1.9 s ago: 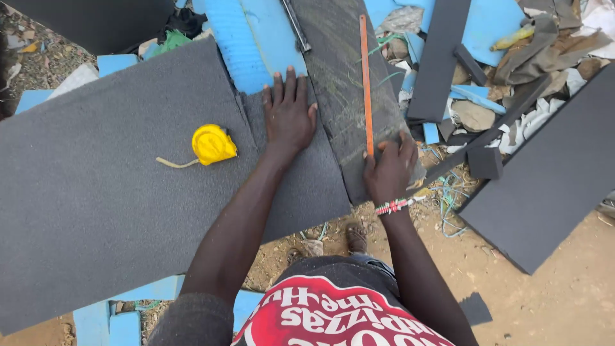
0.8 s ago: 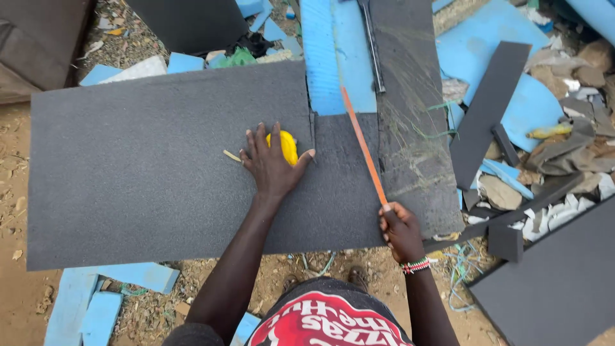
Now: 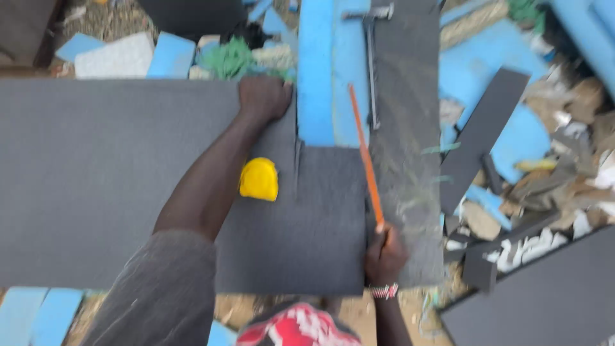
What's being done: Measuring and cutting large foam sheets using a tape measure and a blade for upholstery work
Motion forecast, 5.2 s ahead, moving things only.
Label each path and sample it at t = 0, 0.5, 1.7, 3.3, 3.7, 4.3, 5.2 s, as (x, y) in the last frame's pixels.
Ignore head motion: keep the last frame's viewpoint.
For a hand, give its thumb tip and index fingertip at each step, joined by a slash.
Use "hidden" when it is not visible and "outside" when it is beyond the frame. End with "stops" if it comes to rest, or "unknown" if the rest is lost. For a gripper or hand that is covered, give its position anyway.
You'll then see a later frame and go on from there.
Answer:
orange hacksaw blade: (366, 157) (358, 156) hidden hidden hidden hidden outside
yellow tape measure: (258, 180) (258, 180) (246, 248) outside outside outside outside
metal claw hammer: (372, 65) (372, 65) (372, 65) (372, 65) (360, 251) outside outside
sofa frame padded with black and blue foam: (264, 178) (260, 166) (267, 204) (283, 255) (265, 270) (303, 285) (303, 285)
left hand: (294, 80)/(281, 94) (290, 79)/(274, 74) (260, 265)/(246, 247) outside outside outside outside
right hand: (385, 224)/(381, 226) (378, 221)/(374, 224) (443, 217)/(444, 201) unknown

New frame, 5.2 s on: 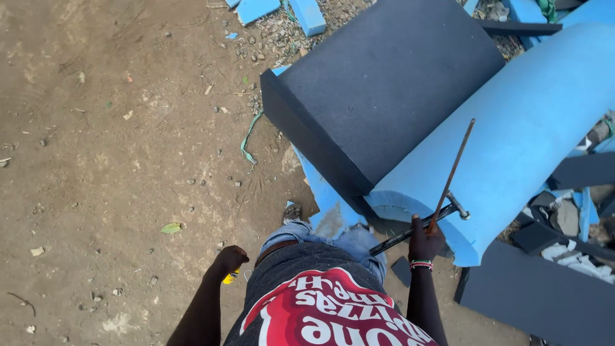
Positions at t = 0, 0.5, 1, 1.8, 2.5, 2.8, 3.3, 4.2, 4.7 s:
orange hacksaw blade: (453, 173) (512, 183) (501, 171) (422, 121) (391, 132) (382, 104) (366, 133) (350, 82) (352, 57)
yellow tape measure: (230, 277) (216, 264) (219, 228) (212, 143) (224, 107) (236, 97) (226, 100) (208, 104) (228, 73)
metal claw hammer: (419, 227) (442, 226) (448, 214) (401, 172) (393, 153) (380, 126) (356, 150) (355, 104) (358, 73)
left hand: (252, 259)/(251, 257) (235, 245)/(233, 241) (238, 214)/(236, 210) (225, 133)/(225, 133) (231, 109)/(231, 111) (241, 99)/(239, 99) (223, 101)/(224, 101) (218, 104)/(217, 105) (234, 74)/(235, 74)
right hand: (418, 213)/(418, 233) (449, 211)/(447, 227) (455, 204)/(452, 214) (399, 162)/(400, 178) (380, 159)/(385, 170) (373, 128)/(377, 142) (354, 159)/(356, 174) (352, 102)/(360, 115) (355, 72)/(364, 83)

